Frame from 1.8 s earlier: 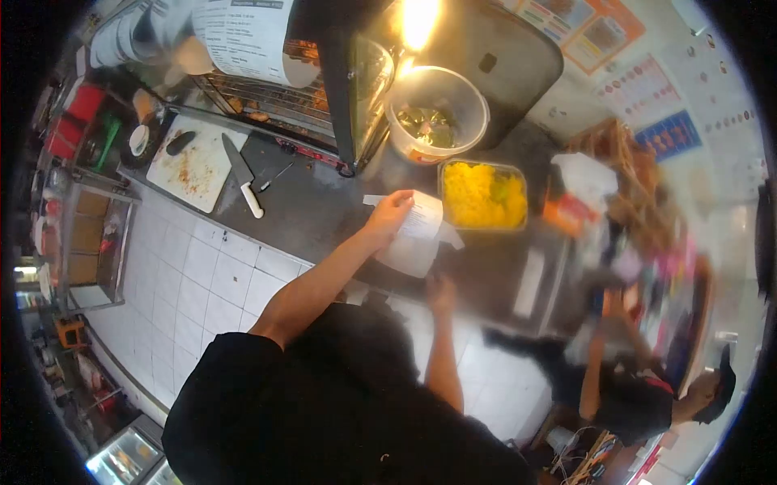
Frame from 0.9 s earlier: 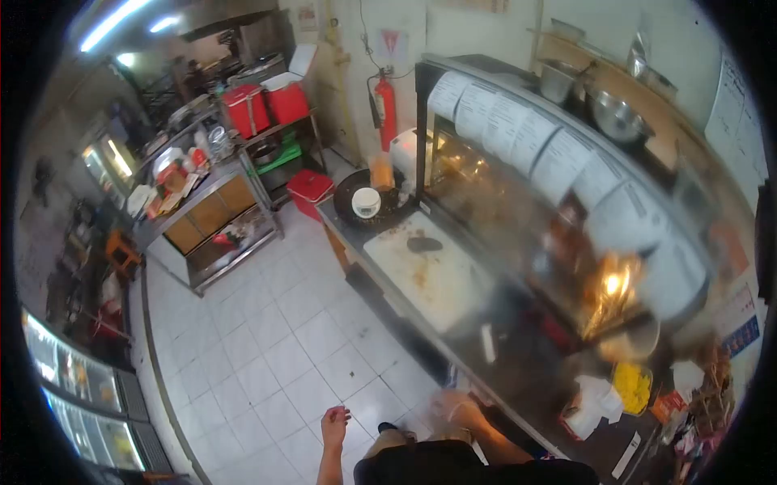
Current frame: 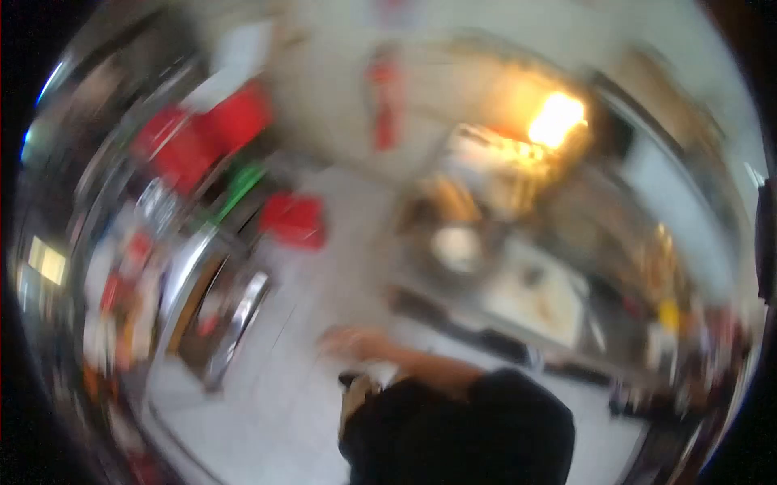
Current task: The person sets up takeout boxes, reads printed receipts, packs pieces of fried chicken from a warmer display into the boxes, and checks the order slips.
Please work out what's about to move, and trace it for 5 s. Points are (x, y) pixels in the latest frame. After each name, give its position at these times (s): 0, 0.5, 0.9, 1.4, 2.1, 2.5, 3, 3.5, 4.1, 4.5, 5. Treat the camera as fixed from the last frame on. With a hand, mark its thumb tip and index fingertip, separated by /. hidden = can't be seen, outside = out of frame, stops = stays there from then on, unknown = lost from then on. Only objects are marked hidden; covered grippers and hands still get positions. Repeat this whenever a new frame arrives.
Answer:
red takeout box with printed white lid: hidden hidden hidden hidden (105, 289) (106, 283) hidden hidden (458, 323) (501, 302) (500, 305)
red takeout box with plain white lid: hidden (106, 285) (106, 285) (99, 285) (82, 339) hidden hidden hidden hidden hidden hidden
left hand: (328, 423)/(331, 422) (178, 345)/(175, 339) (104, 328)/(105, 329) (105, 308)/(103, 303) (87, 333)/(85, 331) (93, 287)/(91, 280) unknown
right hand: (338, 360)/(325, 355) (282, 293)/(282, 292) (141, 273)/(144, 269) (148, 308)/(147, 303) (151, 297)/(154, 294) (171, 301)/(182, 297) unknown

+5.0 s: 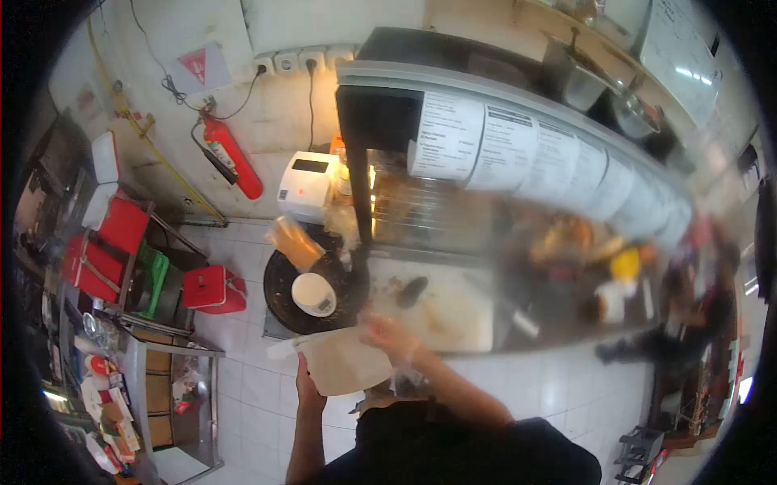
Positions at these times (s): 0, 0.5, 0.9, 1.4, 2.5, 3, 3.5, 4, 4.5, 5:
red takeout box with printed white lid: (342, 360) (469, 360) (474, 362) (484, 343) (491, 356) (507, 346) (497, 353) (502, 352) (500, 352) (491, 358)
fried chicken piece: hidden hidden hidden hidden (486, 373) (502, 365) (493, 378) (496, 376) (495, 373) (486, 382)
left hand: (298, 355)/(320, 346) (438, 355)/(446, 347) (461, 370)/(465, 362) (487, 372)/(478, 361) (478, 371)/(480, 364) (496, 363)/(496, 355) (490, 372)/(488, 367) (494, 370)/(490, 366) (493, 366)/(487, 359) (483, 377)/(477, 371)
right hand: (363, 339)/(364, 321) (496, 352)/(490, 326) (593, 254)/(595, 245) (599, 234)/(598, 222) (597, 198)/(598, 190) (580, 197)/(578, 193) (566, 198)/(567, 198) (576, 194)/(575, 205) (579, 187)/(578, 192) (586, 193)/(587, 193)

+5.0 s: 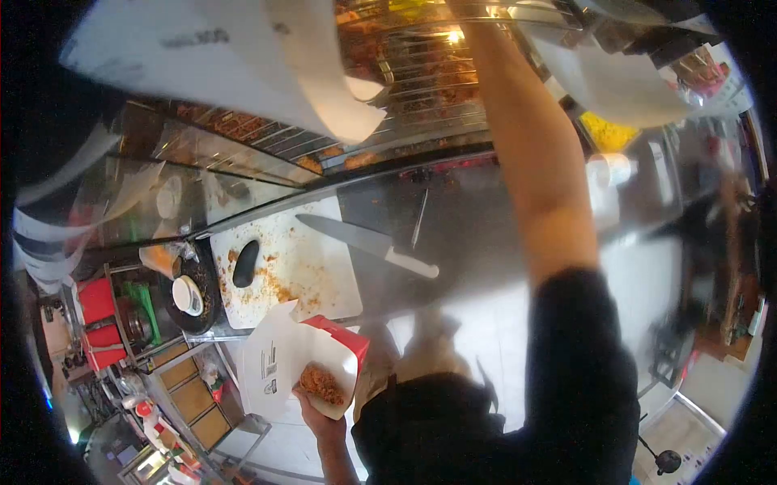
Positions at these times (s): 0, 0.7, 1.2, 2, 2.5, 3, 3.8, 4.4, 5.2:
red takeout box with printed white lid: (303, 361) (308, 349) (291, 326) (293, 277) (298, 248) (228, 301) stops
fried chicken piece: (321, 383) (320, 377) (287, 349) (302, 305) (312, 256) (282, 277) stops
fried chicken piece: hidden hidden (321, 322) (304, 285) (300, 234) (271, 254) stops
long printed order slip: hidden hidden (284, 270) (388, 219) (386, 217) (322, 316) (269, 371) (235, 426) (313, 449)
long printed order slip: hidden hidden hidden (324, 245) (324, 245) (324, 245) (324, 245) (314, 269) (299, 310)
left hand: (294, 389)/(306, 369) (291, 377)/(308, 356) (253, 366)/(271, 334) (280, 312)/(283, 306) (300, 291)/(297, 294) (312, 333)/(309, 327) (239, 340)/(248, 316) (226, 429)/(214, 399) (252, 442)/(242, 426)
right hand: (433, 6)/(444, 5) (453, 41)/(470, 20) (314, 343)/(298, 312) (412, 239)/(420, 228) (414, 218)/(406, 208) (357, 302)/(355, 289) (308, 403)/(284, 389) (253, 474)/(234, 447) outside

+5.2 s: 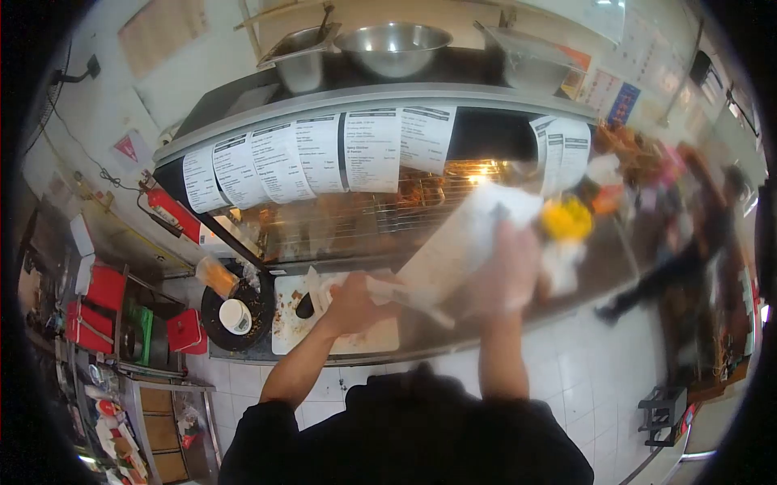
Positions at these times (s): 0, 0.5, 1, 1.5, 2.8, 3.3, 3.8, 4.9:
long printed order slip: (467, 242) (411, 304) (469, 152) (463, 147) (445, 153) (445, 153) (445, 153) (458, 164)
long printed order slip: (395, 293) (389, 292) (319, 282) (312, 295) (414, 280) (417, 257) (437, 259) (493, 166)
left hand: (398, 309)/(403, 290) (409, 289)/(423, 273) (346, 295)/(348, 281) (331, 309)/(329, 298) (404, 289)/(402, 254) (318, 285)/(327, 260) (371, 274)/(347, 250) (483, 114)/(473, 105)
right hand: (490, 241)/(499, 223) (466, 272)/(461, 247) (497, 139)/(502, 131) (484, 115)/(486, 115) (435, 251)/(439, 226) (429, 276)/(457, 261) (498, 280)/(509, 279) (548, 148)/(551, 134)

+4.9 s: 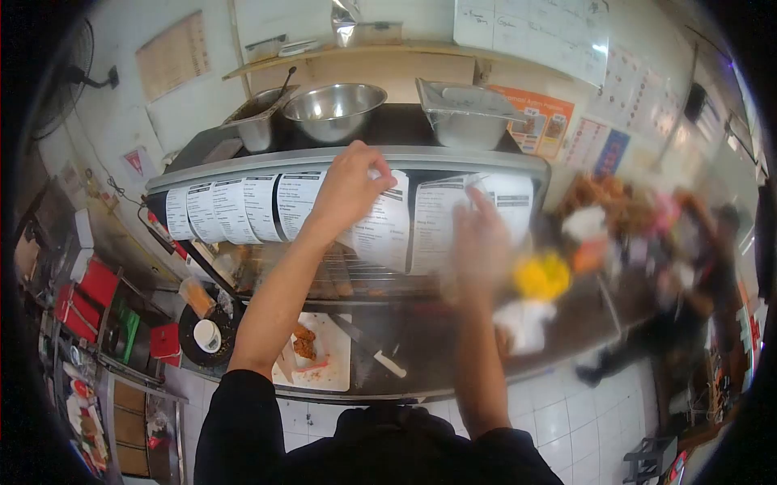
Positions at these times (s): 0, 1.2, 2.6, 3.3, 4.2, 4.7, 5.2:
long printed order slip: (382, 224) (388, 322) stops
long printed order slip: (439, 224) (393, 350) stops
curled printed order slip: (512, 206) (512, 206) (512, 206) (512, 206) (494, 308) (485, 339) (467, 370)
left hand: (389, 178)/(381, 170) (379, 218)/(387, 206) (418, 143)/(431, 135) (458, 187)/(471, 168) (453, 262)/(465, 247) (466, 360)/(465, 348) (475, 354)/(472, 353)
right hand: (461, 210)/(471, 194) (465, 208)/(463, 198) (476, 199)/(473, 187) (496, 306)/(506, 285) (450, 300)/(457, 291) (495, 360)/(496, 358) (478, 339)/(471, 344)

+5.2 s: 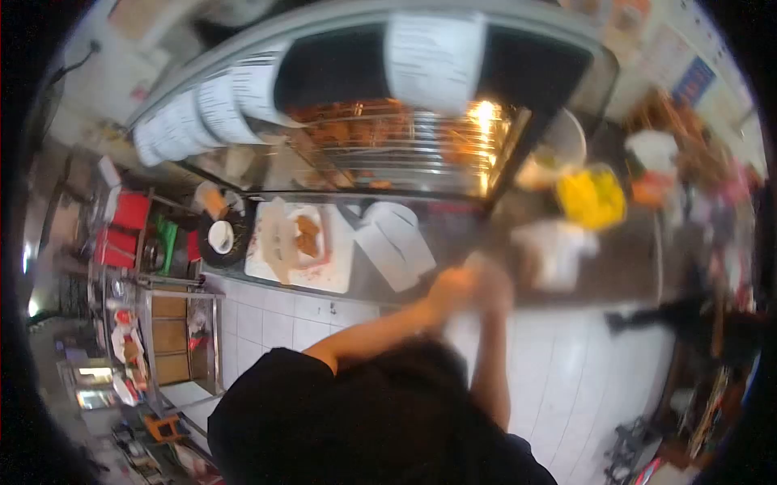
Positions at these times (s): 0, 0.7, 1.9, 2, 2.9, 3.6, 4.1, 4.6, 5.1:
long printed order slip: (396, 252) (396, 252) (396, 252) (396, 252) (368, 240) (298, 175) (403, 170) (421, 89) (460, 85)
curled printed order slip: (467, 297) (522, 96) (556, 98) (560, 96) (568, 84) stops
left hand: (475, 284)/(473, 281) (443, 36)/(493, 3) (510, 38)/(527, 26) (506, 44)/(538, 20) (354, 253)/(352, 248) (226, 181)/(239, 163) (223, 138)/(231, 105) (318, 45)/(348, 18) (403, 34)/(442, 10)
right hand: (483, 266)/(474, 269) (550, 124)/(557, 86) (659, 109)/(680, 101) (659, 203)/(684, 195) (378, 277)/(378, 273) (305, 210)/(309, 190) (391, 208)/(406, 191) (449, 73)/(478, 41) (499, 44)/(509, 28)

